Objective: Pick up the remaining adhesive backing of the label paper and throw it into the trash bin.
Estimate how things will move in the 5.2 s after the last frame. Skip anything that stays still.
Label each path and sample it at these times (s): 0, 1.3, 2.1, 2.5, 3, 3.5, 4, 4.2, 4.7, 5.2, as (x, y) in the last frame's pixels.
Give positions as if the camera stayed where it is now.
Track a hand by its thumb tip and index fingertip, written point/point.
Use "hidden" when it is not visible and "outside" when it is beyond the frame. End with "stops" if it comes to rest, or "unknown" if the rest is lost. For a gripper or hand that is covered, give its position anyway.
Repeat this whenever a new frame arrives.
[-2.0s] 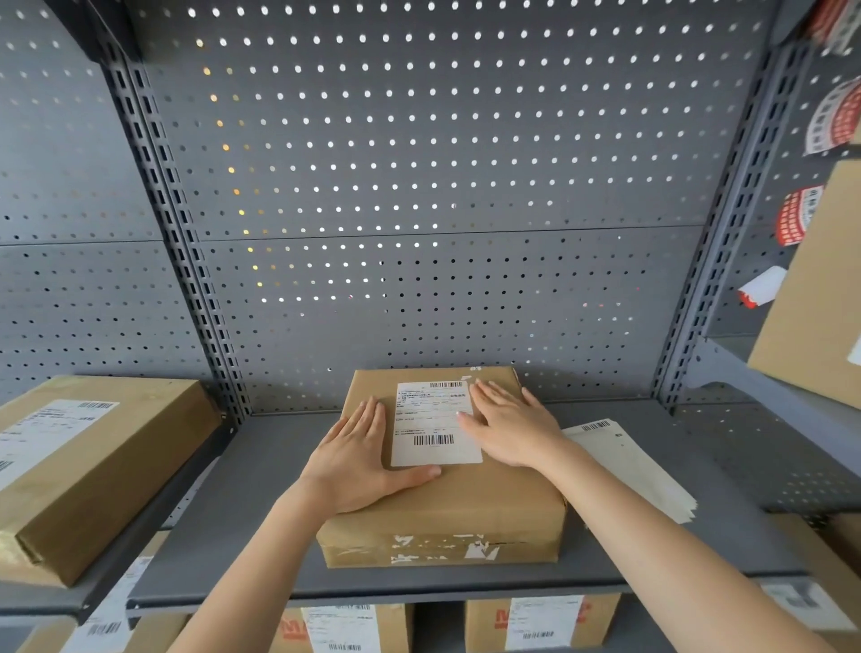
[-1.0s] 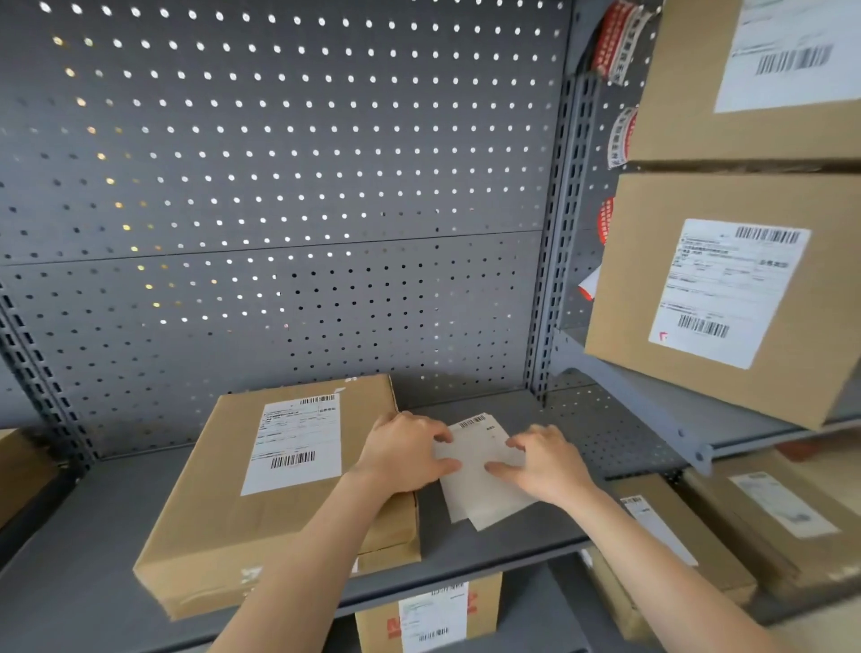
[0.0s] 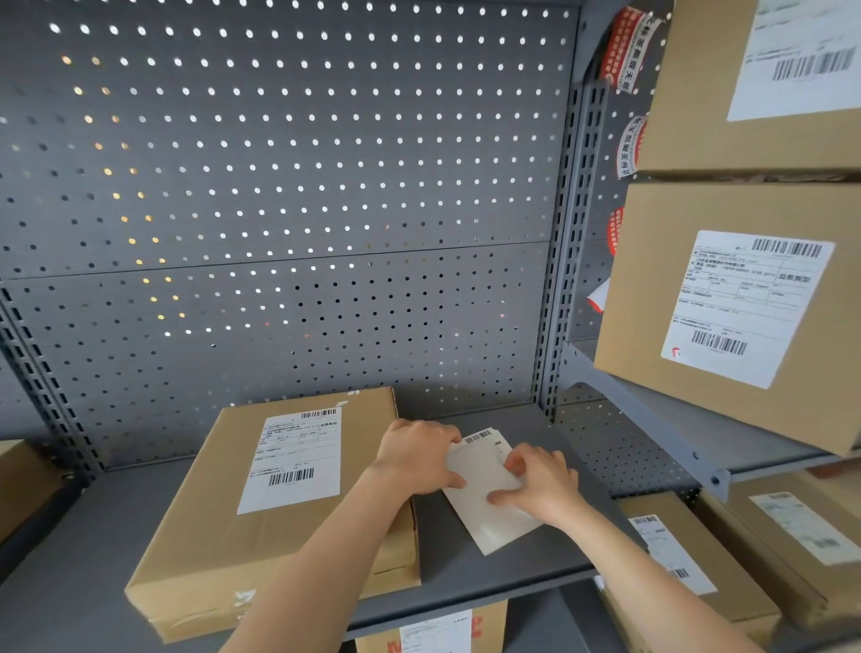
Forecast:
translucent white label backing paper: (490, 495) (501, 448) (433, 411) (454, 421) (482, 434) (525, 460) (511, 473) (527, 483) (542, 491) (558, 486)
off-white label sheet: hidden (496, 521) (440, 475) (450, 468) hidden hidden hidden hidden (486, 433) (481, 447)
left hand: (466, 475)/(458, 435) (471, 438)/(479, 413) (393, 419)/(410, 374) (423, 415)/(412, 366) (434, 416)/(451, 399) (455, 433)/(453, 432) (475, 449)/(475, 436) (473, 452)/(478, 436) (475, 453)/(472, 446) (465, 452)/(464, 451)
right hand: (486, 491)/(508, 465) (515, 437)/(512, 426) (436, 413)/(453, 373) (454, 390)/(458, 388) (489, 408)/(480, 400) (519, 404)/(521, 380) (472, 449)/(476, 446) (481, 448)/(483, 446) (486, 457)/(498, 459) (499, 438)/(510, 445)

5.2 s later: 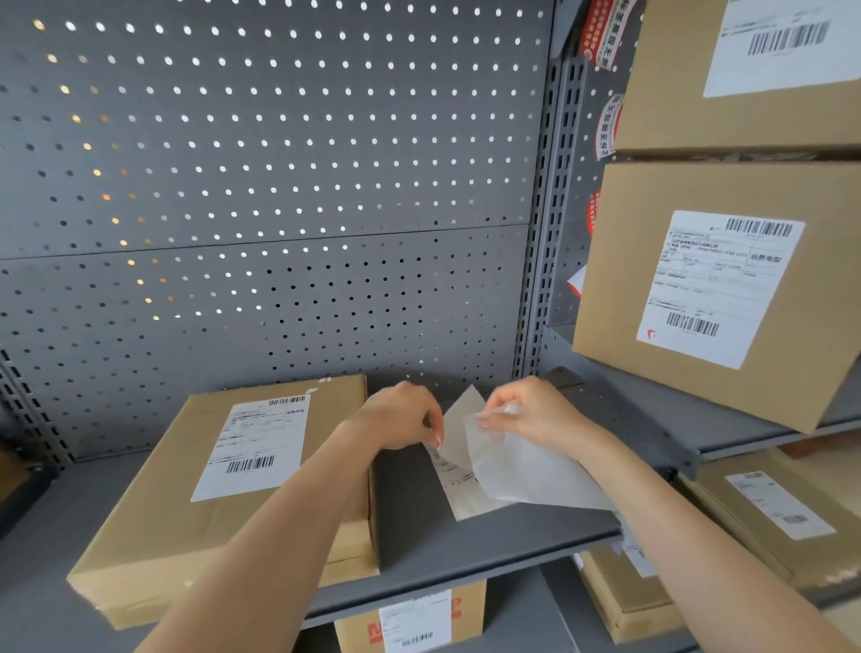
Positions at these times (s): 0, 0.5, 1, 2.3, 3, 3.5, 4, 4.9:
translucent white label backing paper: (531, 467) (538, 495) (544, 485) (427, 438) outside outside outside outside
off-white label sheet: (457, 431) (438, 461) (429, 445) (434, 492) hidden hidden hidden hidden
left hand: (442, 436)/(442, 436) (451, 477)/(434, 455) (456, 493)/(476, 450) (364, 402)/(358, 411) outside outside outside outside
right hand: (475, 422)/(486, 428) (476, 443)/(482, 436) (493, 455)/(499, 450) (394, 396)/(413, 404) outside outside outside outside

